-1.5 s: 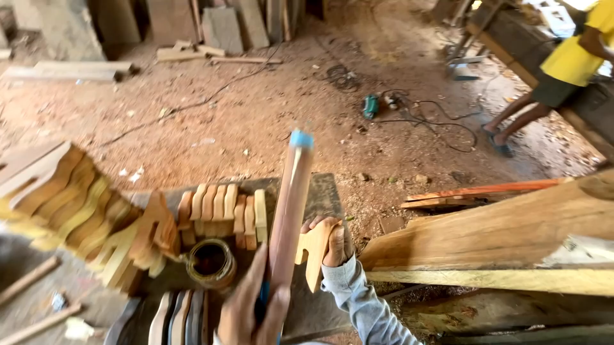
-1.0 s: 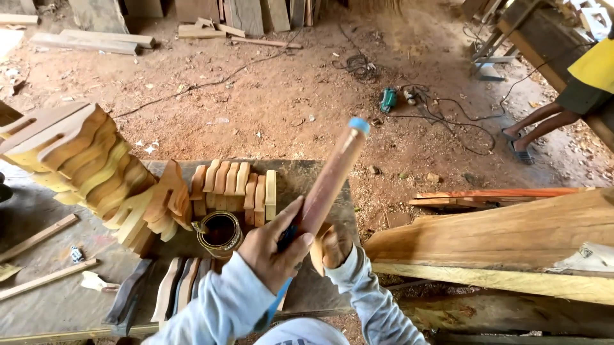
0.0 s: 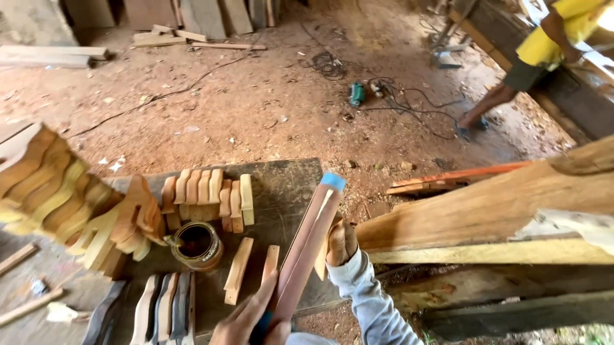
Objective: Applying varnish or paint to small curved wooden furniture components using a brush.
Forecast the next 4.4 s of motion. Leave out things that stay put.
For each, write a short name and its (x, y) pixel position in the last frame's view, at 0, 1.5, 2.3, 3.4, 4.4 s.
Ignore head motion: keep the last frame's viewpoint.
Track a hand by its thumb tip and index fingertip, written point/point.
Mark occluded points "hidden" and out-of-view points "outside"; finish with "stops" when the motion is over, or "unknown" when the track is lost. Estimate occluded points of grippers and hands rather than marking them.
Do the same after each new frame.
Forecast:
sandpaper-wrapped blue pipe: (303, 251) (296, 211) (250, 206) (253, 245) (274, 199)
curved slotted wooden piece: (325, 251) (325, 245) (313, 247) (318, 242) (303, 255)
left hand: (283, 326)/(271, 275) (282, 283)/(266, 234) (242, 277)/(227, 233) (247, 316)/(232, 273) (261, 265)/(247, 226)
right hand: (337, 232)/(326, 214) (353, 233)/(322, 235) (347, 230)/(307, 239) (341, 210)/(317, 205) (307, 235)/(291, 214)

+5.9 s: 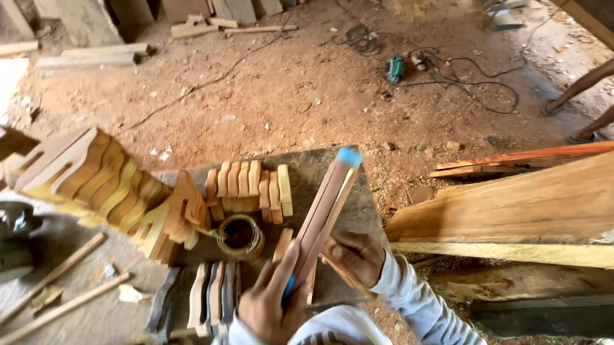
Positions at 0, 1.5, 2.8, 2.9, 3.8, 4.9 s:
sandpaper-wrapped blue pipe: (319, 220) (311, 258) (315, 257) (325, 231) (319, 258) (313, 257)
curved slotted wooden piece: (345, 270) (348, 273) (341, 284) (338, 298) (359, 282) (352, 278)
left hand: (304, 282)/(292, 242) (297, 333)/(283, 295) (301, 326)/(290, 291) (309, 297)/(297, 260) (305, 329)/(290, 284) (290, 328)/(283, 290)
right hand: (335, 254)/(325, 257) (353, 250)/(335, 229) (348, 256)/(335, 237) (340, 271)/(330, 250) (349, 261)/(345, 274) (351, 261)/(338, 233)

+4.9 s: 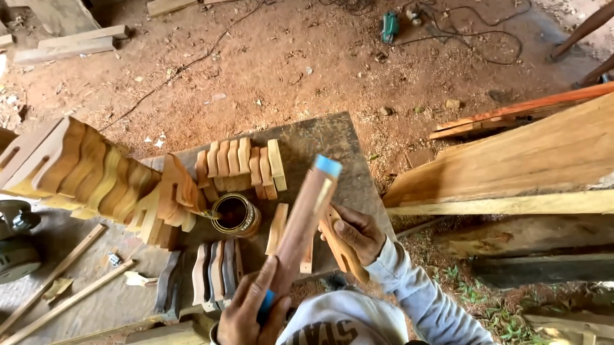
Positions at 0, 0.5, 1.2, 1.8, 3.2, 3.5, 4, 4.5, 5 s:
sandpaper-wrapped blue pipe: (299, 228) (304, 220) (307, 212) (314, 214) (315, 235) (333, 235) (346, 211) (328, 170) (361, 92)
curved slotted wooden piece: (342, 243) (338, 266) (340, 263) (334, 236) (355, 248) (354, 252) (360, 245) (352, 181) (366, 142)
left hand: (284, 298)/(271, 263) (295, 284)/(281, 250) (299, 274)/(284, 240) (307, 275)/(289, 240) (294, 304)/(284, 264) (303, 295)/(298, 260) (313, 279)/(306, 241) (316, 251)/(297, 216) (344, 175)/(326, 142)
right hand: (339, 227)/(324, 202) (335, 235)/(317, 220) (335, 234)/(312, 216) (326, 247)/(316, 219) (365, 217)/(349, 210) (361, 214)/(346, 211) (363, 209)/(345, 204) (368, 172)/(365, 168) (377, 136)/(374, 128)

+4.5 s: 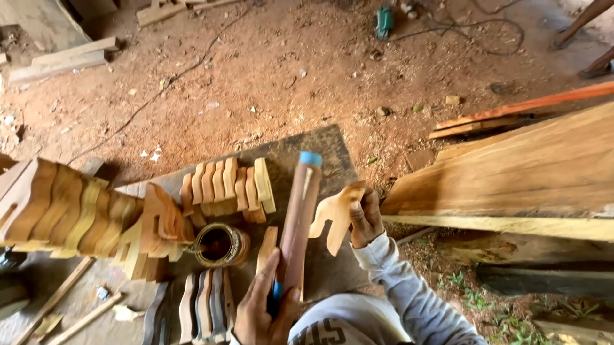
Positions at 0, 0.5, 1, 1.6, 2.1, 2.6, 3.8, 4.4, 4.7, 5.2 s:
sandpaper-wrapped blue pipe: (296, 222) (319, 156) (334, 179) (344, 159) (325, 166) (308, 175) (77, 276) (96, 274) stops
curved slotted wooden piece: (337, 213) (349, 174) (365, 162) (365, 162) (340, 184) (324, 203) (332, 294) (351, 281) (397, 241) (343, 217)
varnish paintbrush: (192, 248) (192, 248) (192, 248) (192, 248) (192, 248) (192, 248) (192, 248) (192, 248) (192, 248) (211, 218)
left hand: (293, 296)/(274, 256) (324, 212)/(304, 177) (345, 233)/(322, 200) (347, 212)/(329, 175) (321, 221)/(304, 184) (300, 224)/(283, 188) (96, 287)/(80, 283) (316, 303)/(313, 250) (329, 233)/(313, 215) (220, 212)/(212, 212)
right hand: (353, 204)/(352, 197) (361, 169)/(359, 158) (370, 158)/(367, 158) (361, 165)/(355, 149) (335, 194)/(331, 169) (320, 204)/(316, 191) (340, 321)/(323, 285) (362, 324)/(347, 271) (405, 282)/(395, 204) (363, 241)/(341, 214)

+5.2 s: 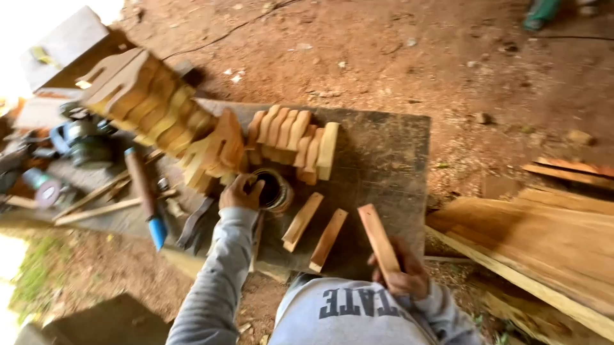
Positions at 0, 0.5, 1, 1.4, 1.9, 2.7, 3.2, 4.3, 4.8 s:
curved slotted wooden piece: (379, 241) (326, 230) (300, 210) (301, 211) (307, 208) (363, 209) (393, 229) (413, 234) (423, 240)
varnish paintbrush: (251, 185) (244, 189) (233, 191) (234, 191) (220, 190) (317, 189) (336, 185) (340, 169) (345, 177)
left hand: (260, 184)/(254, 181) (238, 183)/(240, 184) (231, 184)/(227, 185) (229, 184)/(224, 187) (192, 181)/(196, 188) (306, 174)/(304, 179) (325, 165)/(321, 172) (326, 148)/(324, 157) (328, 152)/(327, 157)
right hand: (390, 277)/(379, 237) (338, 270)/(329, 235) (313, 224)/(309, 215) (313, 224)/(313, 220) (327, 232)/(319, 220) (382, 225)/(376, 221) (411, 243)/(399, 231) (451, 266)/(428, 240) (449, 268)/(430, 250)

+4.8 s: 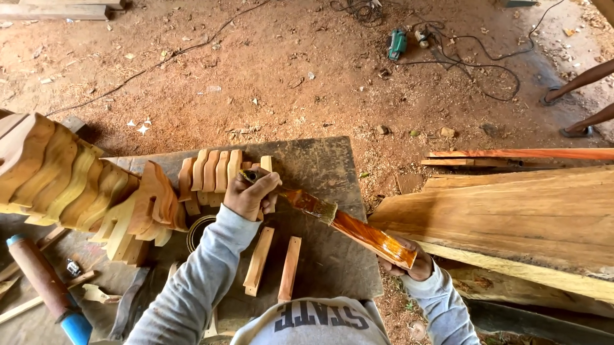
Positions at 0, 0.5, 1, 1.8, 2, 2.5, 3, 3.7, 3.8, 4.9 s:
curved slotted wooden piece: (372, 239) (355, 230) (361, 217) (357, 213) (367, 208) (369, 199) (369, 189) (365, 199) (364, 194) (378, 213)
varnish paintbrush: (296, 198) (311, 209) (331, 209) (344, 210) (345, 214) (355, 213) (345, 199) (349, 206) (355, 213) (327, 198)
left hand: (276, 178)/(275, 183) (294, 190)/(295, 198) (323, 197)/(323, 202) (332, 208)/(330, 211) (338, 213)/(333, 217) (356, 212)/(351, 215) (344, 185)/(335, 192) (353, 197)/(341, 202) (362, 203)/(348, 209) (317, 188)/(316, 193)
right hand: (399, 256)/(380, 245) (381, 240)/(378, 234) (382, 226)/(383, 233) (384, 218)/(381, 236) (379, 214)/(386, 226) (364, 210)/(379, 225) (382, 217)/(387, 202) (381, 224)/(383, 208) (381, 221)/(385, 206) (398, 238)/(399, 225)

